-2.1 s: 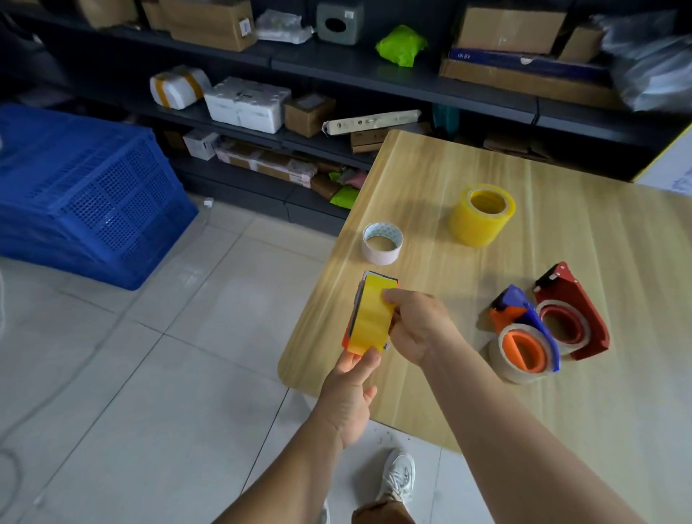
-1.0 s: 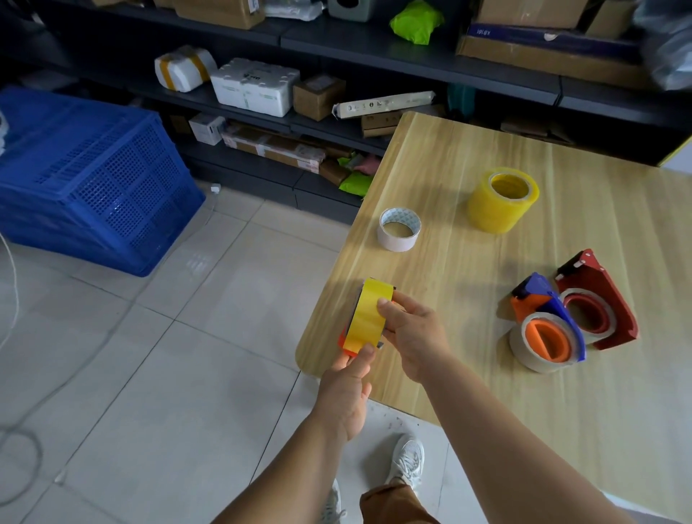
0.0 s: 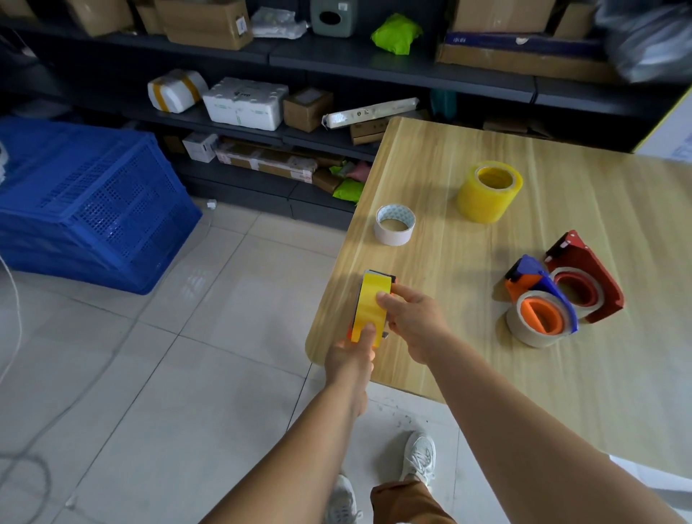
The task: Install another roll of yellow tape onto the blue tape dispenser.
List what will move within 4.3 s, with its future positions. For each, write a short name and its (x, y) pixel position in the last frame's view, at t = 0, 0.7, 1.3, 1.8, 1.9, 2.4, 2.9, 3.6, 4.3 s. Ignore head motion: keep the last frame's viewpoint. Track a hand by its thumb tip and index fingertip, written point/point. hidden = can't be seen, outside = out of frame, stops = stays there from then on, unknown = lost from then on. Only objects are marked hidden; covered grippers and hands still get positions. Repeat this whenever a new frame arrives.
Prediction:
blue and orange tape dispenser: (540, 297) (540, 297) (536, 290) (519, 271) (516, 270) (517, 258) (507, 270) stops
nearly empty beige tape roll: (538, 320) (538, 320) (548, 314) (521, 287) (516, 288) (515, 258) (457, 209) (468, 207) (466, 217)
yellow tape roll: (493, 185) (493, 185) (493, 185) (493, 185) (493, 185) (493, 185) (493, 185) (493, 185) (509, 163)
left hand: (371, 323)/(373, 340) (482, 347)/(463, 301) (569, 340)/(532, 284) (520, 299)/(492, 251) (520, 294)/(486, 258) (502, 257)/(490, 238) (448, 216)/(426, 195) (465, 214)/(449, 187) (504, 162)/(474, 144)
right hand: (373, 294)/(380, 285) (489, 311)/(513, 278) (545, 322)/(548, 266) (531, 295)/(534, 240) (523, 304)/(521, 245) (509, 279)/(513, 227) (451, 232)/(455, 191) (470, 208)/(473, 166) (513, 174)/(512, 161)

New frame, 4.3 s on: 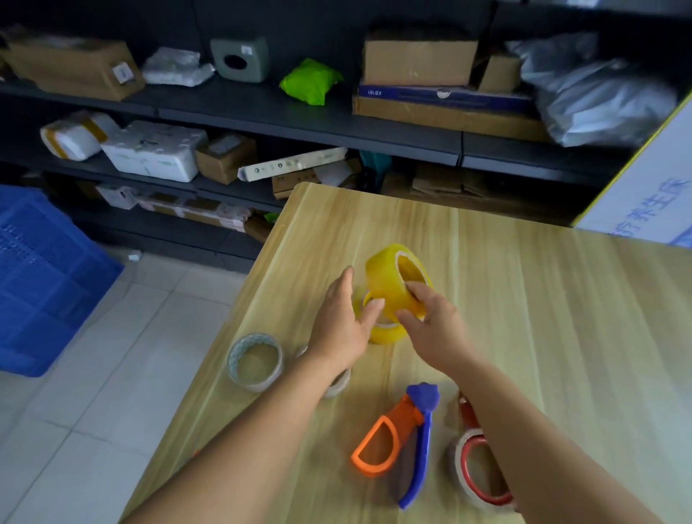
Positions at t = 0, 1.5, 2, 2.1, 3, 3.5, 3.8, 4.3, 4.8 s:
blue and orange tape dispenser: (402, 432) (402, 432) (402, 432) (402, 432) (402, 432) (394, 446) (407, 442) (409, 452) (421, 445)
yellow tape roll: (398, 283) (437, 401) (426, 432) (425, 438) (381, 459) (365, 451) (367, 457) (393, 474) (406, 479)
left hand: (380, 297)/(349, 263) (404, 313)/(410, 330) (403, 412)/(395, 340) (399, 419)/(400, 339) (375, 425)/(366, 398) (352, 415)/(347, 408) (358, 421)/(345, 414) (389, 438)/(362, 422) (342, 447)/(372, 429)
right hand: (396, 308)/(400, 283) (432, 365)/(428, 344) (421, 422)/(431, 378) (419, 422)/(428, 376) (375, 418)/(383, 395) (362, 476)/(414, 392) outside/(420, 412) (416, 523)/(421, 419) (368, 508)/(396, 434)

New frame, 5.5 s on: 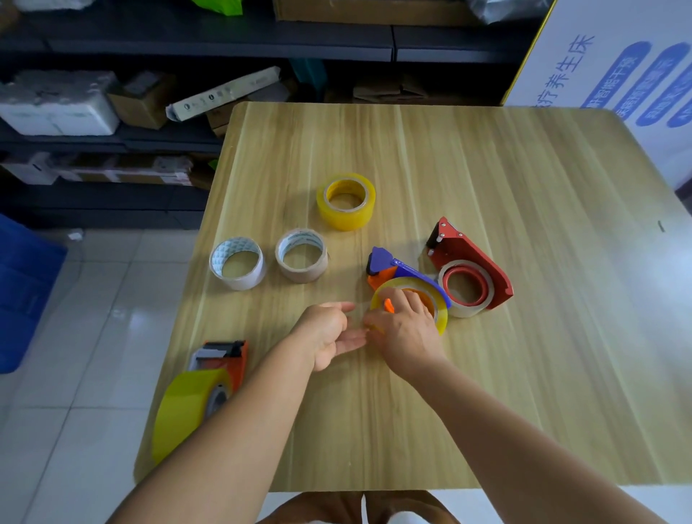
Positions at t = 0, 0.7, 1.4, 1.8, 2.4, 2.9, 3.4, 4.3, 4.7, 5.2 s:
blue and orange tape dispenser: (398, 281) (398, 281) (408, 288) (414, 310) (418, 290) (419, 274) (414, 275) (426, 258) (420, 282) (409, 276)
yellow tape roll: (409, 308) (405, 312) (432, 322) (445, 331) (456, 308) (458, 289) (452, 297) (460, 275) (448, 303) (448, 307)
left hand: (337, 334)/(355, 310) (358, 321)/(362, 321) (390, 259)/(383, 265) (408, 255)/(401, 261) (410, 226)/(407, 233) (379, 216)/(385, 222) (390, 202)/(400, 218) (379, 124)/(386, 146) (367, 131)/(374, 144) (373, 117)/(374, 141)
right hand: (365, 325)/(361, 320) (363, 327)/(384, 300) (424, 338)/(422, 300) (422, 332)/(425, 302) (422, 312)/(436, 277) (432, 301)/(435, 267) (410, 296)/(431, 261) (449, 287)/(457, 246) (439, 276)/(432, 264) (435, 272)/(412, 258)

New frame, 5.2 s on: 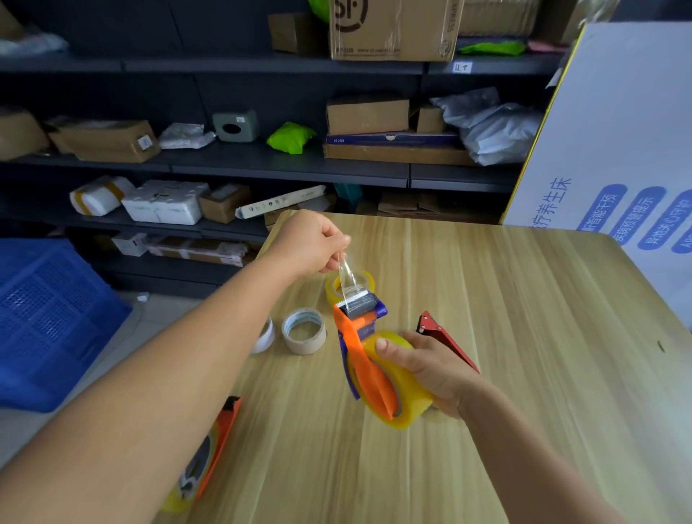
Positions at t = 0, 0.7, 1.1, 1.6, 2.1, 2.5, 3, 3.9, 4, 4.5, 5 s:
blue and orange tape dispenser: (362, 349) (391, 354) (401, 380) (392, 363) (381, 344) (356, 340) (323, 347) (342, 365) (343, 367) (335, 347) (313, 346)
yellow tape roll: (391, 379) (428, 380) (437, 412) (425, 389) (404, 367) (378, 363) (350, 369) (371, 393) (371, 394) (360, 376) (340, 375)
left hand: (344, 234)/(344, 249) (330, 207)/(334, 221) (325, 209)/(326, 220) (305, 320)/(306, 328) (328, 382)/(323, 370) (313, 400)/(341, 399) (294, 405)/(282, 379) (293, 320)/(339, 320) (295, 321)/(339, 318) (275, 339)/(309, 337) (261, 333)/(294, 322)
right hand: (369, 343)/(375, 338) (426, 384)/(409, 353) (449, 415)/(415, 380) (444, 388)/(404, 355) (430, 323)/(396, 339) (397, 317)/(370, 335) (366, 323)/(343, 329) (398, 333)/(367, 380) (398, 334)/(367, 379) (377, 330)/(355, 346) (359, 330)/(339, 337)

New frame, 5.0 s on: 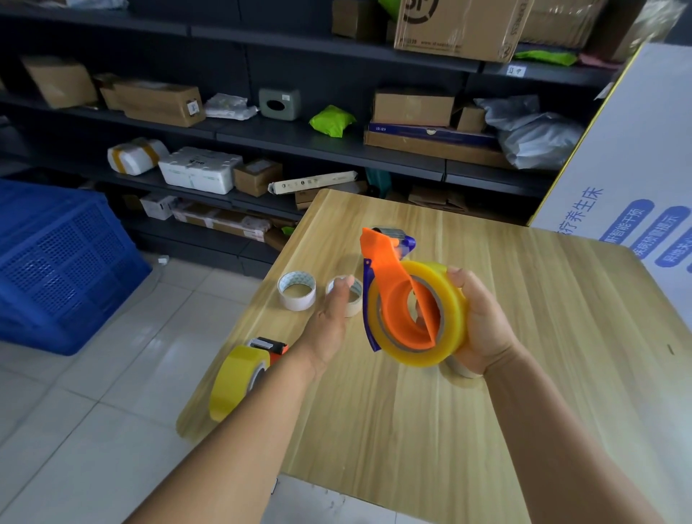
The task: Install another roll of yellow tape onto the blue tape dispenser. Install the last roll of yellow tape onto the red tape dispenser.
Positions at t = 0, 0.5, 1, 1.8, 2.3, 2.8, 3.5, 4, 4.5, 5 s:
blue and orange tape dispenser: (394, 287) (401, 284) (366, 303) (315, 396) (304, 415) (304, 403) (306, 399) (307, 396) (302, 392) (302, 392)
yellow tape roll: (416, 313) (420, 309) (383, 325) (306, 403) (295, 419) (299, 405) (298, 402) (298, 403) stops
left hand: (350, 271)/(364, 273) (368, 314)/(385, 320) (355, 364)/(351, 342) (303, 443)/(305, 454) (287, 452)/(286, 451) (292, 440)/(289, 443) (293, 430)/(293, 435) (290, 426)/(295, 455) (389, 471)/(370, 410) (468, 389)/(461, 345)
right hand: (441, 274)/(415, 284) (446, 269)/(420, 283) (402, 284)/(381, 291) (303, 382)/(296, 390) (288, 409)/(280, 412) (295, 398)/(288, 398) (291, 398)/(289, 403) (290, 390)/(302, 401) (400, 427)/(424, 387) (489, 381)/(503, 349)

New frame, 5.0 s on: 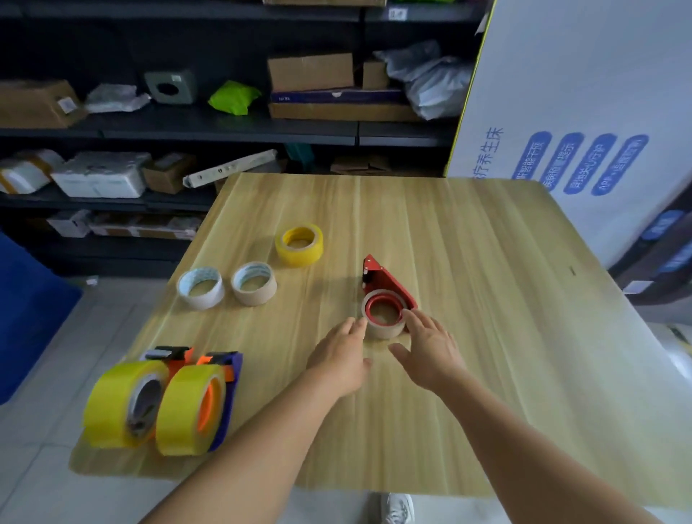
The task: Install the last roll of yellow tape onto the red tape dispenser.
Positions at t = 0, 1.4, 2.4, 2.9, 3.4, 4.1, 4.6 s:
yellow tape roll: (299, 244) (299, 244) (299, 244) (299, 244) (311, 248) (346, 242) (373, 266)
red tape dispenser: (387, 292) (379, 275) (388, 296) stops
nearly empty tape roll with red core: (384, 314) (381, 307) (272, 269) (259, 269) (249, 273) stops
left hand: (371, 352)/(363, 310) (393, 325)/(371, 271) (248, 258)/(243, 249) (276, 262)/(231, 244) (286, 248)/(266, 226) (330, 239)/(322, 229) (338, 233)/(338, 243)
right hand: (390, 340)/(404, 305) (377, 326)/(375, 265) (276, 281)/(278, 232) (279, 275)/(268, 232) (308, 256)/(300, 247) (349, 241)/(343, 235) (372, 241)/(366, 247)

